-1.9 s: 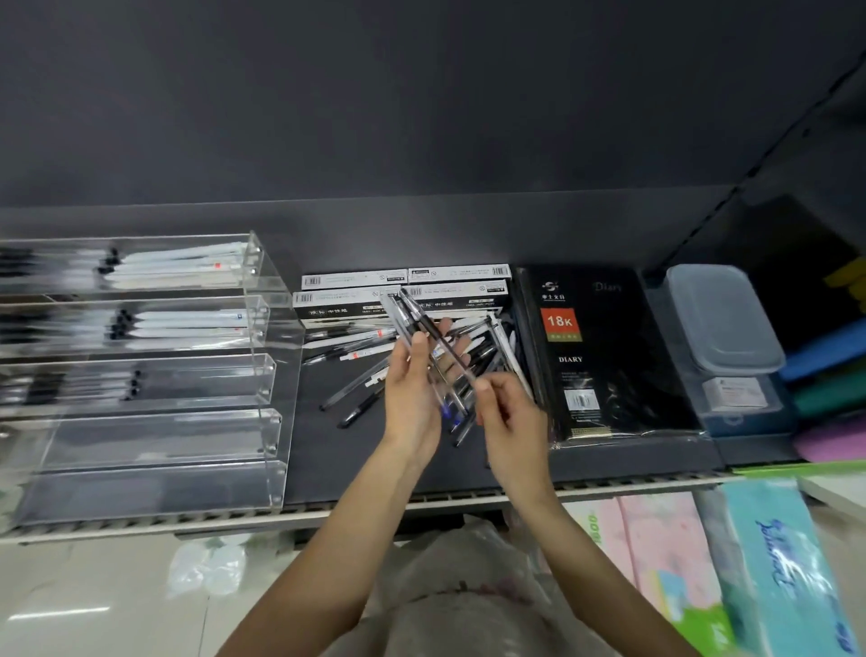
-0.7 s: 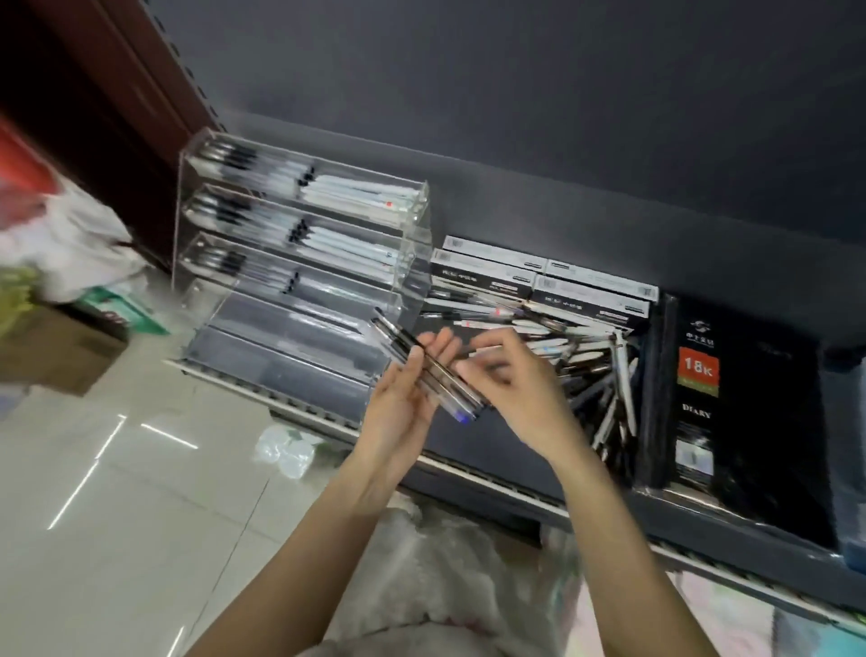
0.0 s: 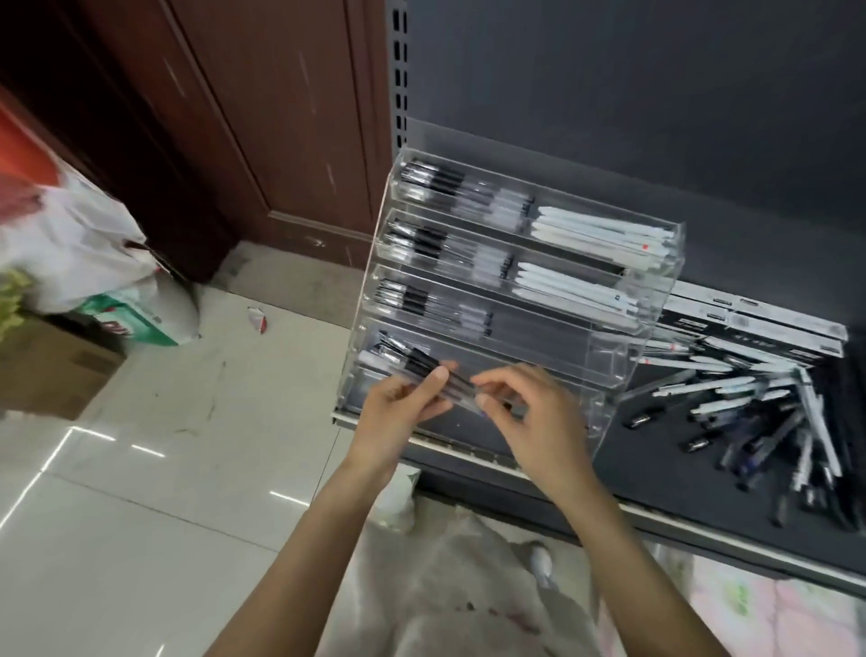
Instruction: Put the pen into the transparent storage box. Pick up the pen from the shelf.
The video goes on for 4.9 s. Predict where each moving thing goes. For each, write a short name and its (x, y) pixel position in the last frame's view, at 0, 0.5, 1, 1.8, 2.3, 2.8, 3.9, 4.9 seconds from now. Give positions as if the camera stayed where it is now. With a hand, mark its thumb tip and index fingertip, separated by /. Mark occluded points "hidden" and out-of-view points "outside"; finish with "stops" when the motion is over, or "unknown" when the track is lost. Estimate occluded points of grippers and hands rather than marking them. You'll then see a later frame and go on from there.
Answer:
clear pen with blue end: (413, 381) (364, 357) (374, 342) (390, 357) (532, 389) (525, 405) (557, 411) (557, 411)
black-capped gel pen: (436, 370) (431, 300) (430, 299) (430, 299) (430, 299) (430, 299) hidden hidden
black-capped gel pen: (428, 377) (374, 353) (387, 339) (426, 309) (426, 309) (426, 309) hidden hidden
left hand: (443, 371)/(455, 384) (372, 341)/(388, 355) (394, 326)/(410, 335) (401, 346)/(400, 337) (469, 392)/(477, 378) (483, 382)/(491, 368) (678, 407)/(677, 351) (752, 394)/(750, 414)
right hand: (480, 394)/(474, 381) (477, 320)/(469, 315) (424, 348)/(422, 343) (432, 335)/(438, 326) (572, 426)/(570, 418) (592, 420)/(563, 400) (751, 474)/(759, 432) (735, 451)/(752, 406)

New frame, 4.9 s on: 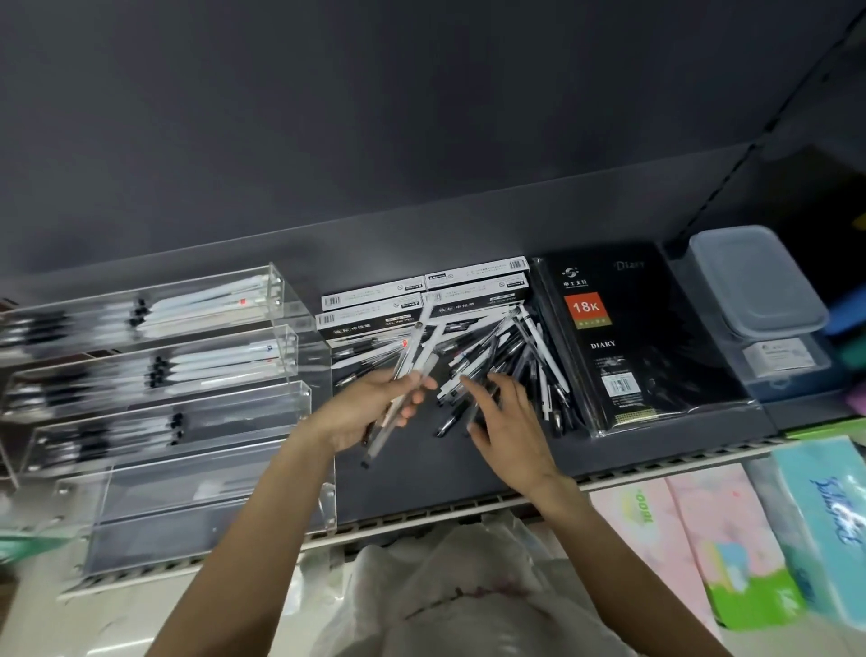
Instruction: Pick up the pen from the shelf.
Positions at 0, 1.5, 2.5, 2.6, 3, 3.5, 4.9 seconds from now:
black-capped gel pen: (390, 417) (418, 476) (446, 318) (431, 349) (433, 374) (371, 418) (71, 468)
clear pen with frosted cap: (406, 377) (425, 445) (416, 382) (421, 381) (420, 388) (353, 429) outside
white retractable pen: (417, 366) (441, 417) (410, 382) (416, 378) (416, 384) (357, 434) outside
white retractable pen: (410, 355) (433, 407) (401, 376) (406, 372) (407, 378) (352, 436) outside
left hand: (423, 372)/(438, 388) (453, 421)/(476, 416) (421, 377)/(439, 364) (427, 374)/(444, 360) (432, 383)/(447, 364) (384, 437)/(398, 422) (9, 559)/(34, 536)
right hand: (470, 417)/(462, 370) (433, 370)/(417, 343) (482, 363)/(476, 371) (469, 387)/(469, 391) (469, 409)/(469, 415) (405, 453)/(415, 465) (54, 487)/(64, 476)

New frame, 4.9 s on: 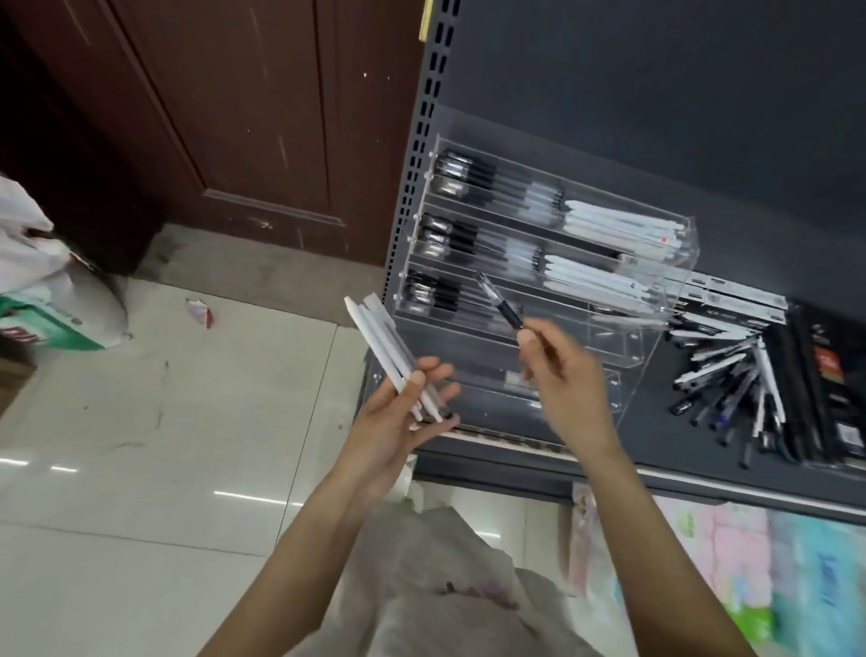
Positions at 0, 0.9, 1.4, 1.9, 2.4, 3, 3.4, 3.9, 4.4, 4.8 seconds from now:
black-capped gel pen: (516, 321) (465, 296) (465, 296) (465, 296) hidden hidden hidden hidden hidden hidden
clear pen with frosted cap: (407, 356) (419, 339) (555, 370) (551, 377) (556, 379) stops
white retractable pen: (399, 360) (411, 346) (444, 360) (436, 359) (509, 328) (561, 345) (564, 344) stops
white retractable pen: (383, 358) (398, 346) (432, 357) (424, 359) (469, 348) (483, 343) (520, 347) (606, 304) (563, 337) (575, 339)
left hand: (421, 375)/(440, 363) (441, 359)/(460, 346) (467, 375)/(487, 362) (462, 372)/(481, 358) (514, 364)/(528, 340) (525, 354)/(537, 348) (559, 362)/(574, 374) (530, 345)/(532, 321) (539, 347)/(544, 326) (561, 356)/(565, 317)
right hand: (520, 333)/(506, 325) (426, 345)/(423, 329) (559, 379)/(551, 358) (558, 379)/(549, 367) (545, 374)/(541, 352) (623, 341)/(578, 335) (556, 335)/(551, 319) (613, 309)/(610, 297) (585, 332)/(570, 328) (605, 347)/(593, 327)

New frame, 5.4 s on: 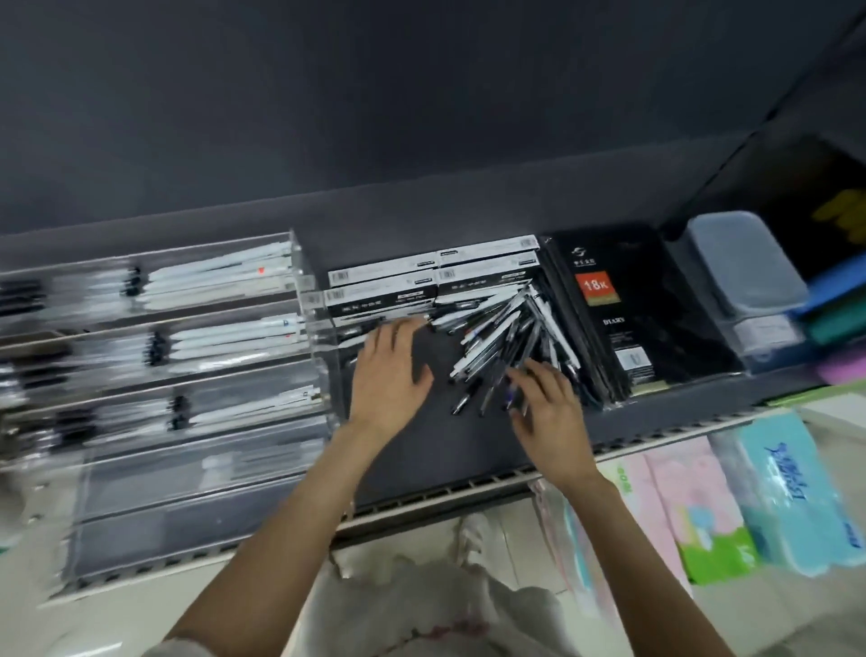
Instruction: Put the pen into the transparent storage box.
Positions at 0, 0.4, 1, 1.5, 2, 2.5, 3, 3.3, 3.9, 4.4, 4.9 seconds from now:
white pen with red label: hidden hidden (411, 331) (449, 377) (474, 429) (452, 430) (473, 416) (472, 422) (486, 418) (485, 429) (491, 376)
bunch of black gel pens: hidden (382, 330) (399, 357) (470, 337) (504, 372) (500, 385) (491, 395) (485, 404) (512, 416) (539, 395) (511, 350)
left hand: (424, 368)/(419, 321) (402, 341)/(395, 313) (419, 336)/(406, 326) (479, 337)/(493, 333) (517, 390)/(528, 381) (488, 399)/(501, 383) (496, 387)/(506, 372) (498, 401)/(509, 393) (523, 411)/(532, 406) (525, 403)/(532, 400) (516, 352)/(531, 344)
right hand: (519, 412)/(512, 373) (493, 393)/(484, 348) (495, 390)/(484, 346) (519, 321)/(510, 315) (513, 332)/(501, 325) (515, 323)/(514, 339) (472, 364)/(480, 377) (462, 372)/(467, 355) (483, 387)/(467, 379) (596, 312)/(588, 304) (561, 357)/(566, 347)

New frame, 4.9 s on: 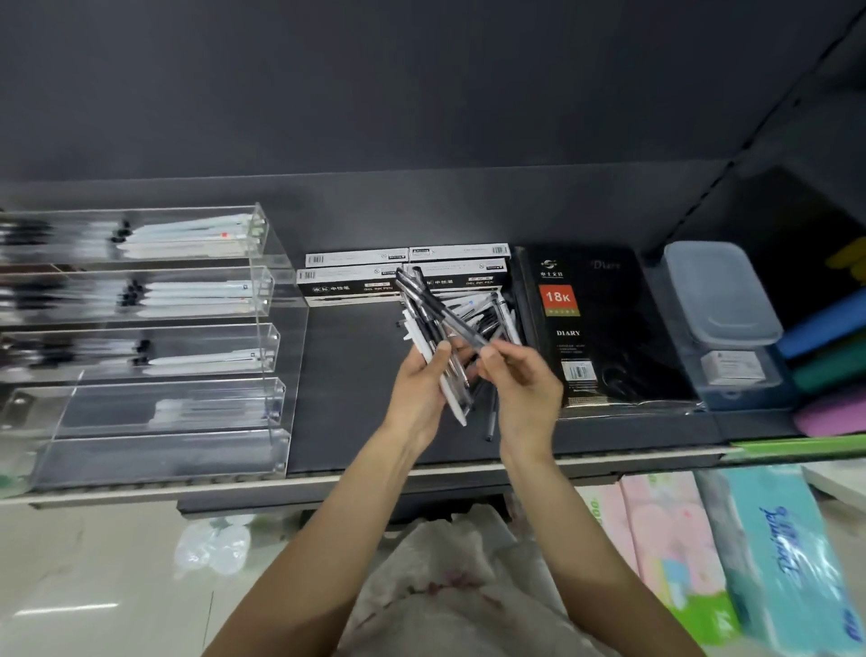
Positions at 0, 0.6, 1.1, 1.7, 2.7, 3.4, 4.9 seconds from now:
white pen with red label: (433, 368) (431, 382) (421, 381) (389, 342) (457, 329) (297, 316) (213, 343)
bunch of black gel pens: (437, 339) (433, 350) (424, 351) (395, 316) (430, 324) (263, 334) (17, 393)
left hand: (448, 344)/(463, 338) (452, 355)/(463, 338) (437, 347)/(449, 342) (408, 311)/(416, 299) (446, 335)/(458, 322) (310, 339)/(321, 327) (55, 385)/(46, 378)
right hand: (485, 352)/(490, 342) (467, 374)/(472, 372) (453, 387)/(462, 377) (435, 378)/(443, 381) (443, 274)/(456, 280) (316, 347)/(330, 346) (271, 348)/(243, 346)

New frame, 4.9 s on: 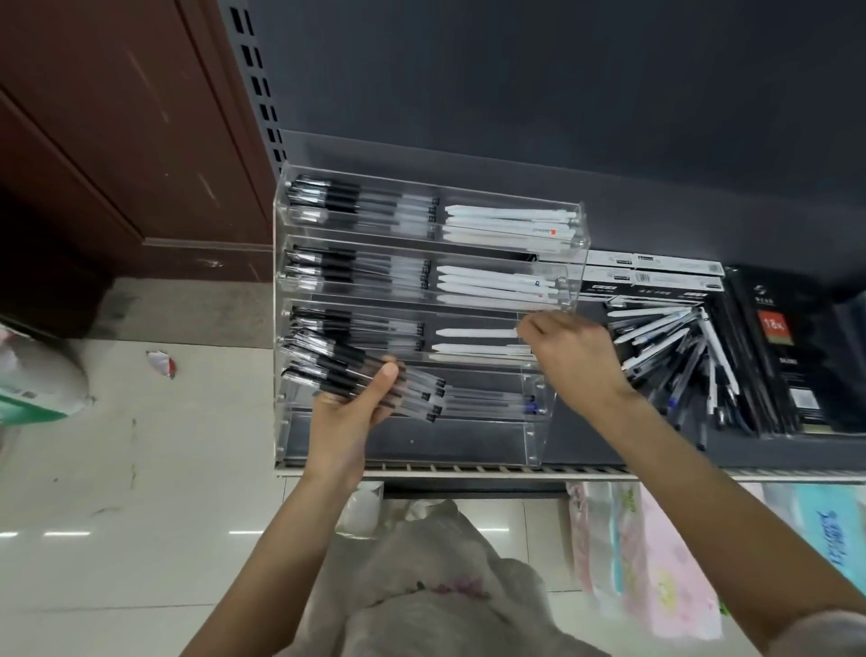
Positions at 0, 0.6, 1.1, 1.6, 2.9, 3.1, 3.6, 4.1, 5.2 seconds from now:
bunch of black gel pens: (363, 375) (356, 382) (333, 415) (253, 443) (279, 430) (282, 434) (250, 462) (278, 457) hidden
black-capped gel pen: hidden hidden hidden hidden (257, 429) (263, 431) (337, 403) (346, 403) (335, 409)
left hand: (394, 369)/(396, 363) (387, 371)/(386, 363) (369, 402)/(374, 399) (283, 421)/(288, 413) (310, 404)/(315, 392) (314, 409)/(319, 394) (269, 426)/(278, 419) (300, 425)/(301, 418) (304, 409)/(328, 417)
right hand: (572, 351)/(537, 344) (560, 352)/(522, 346) (375, 416)/(365, 398) (379, 400)/(368, 394) (330, 416)/(324, 398) (337, 428)/(329, 416) (399, 388)/(393, 381) (395, 383)/(382, 379) (398, 410)/(389, 390)

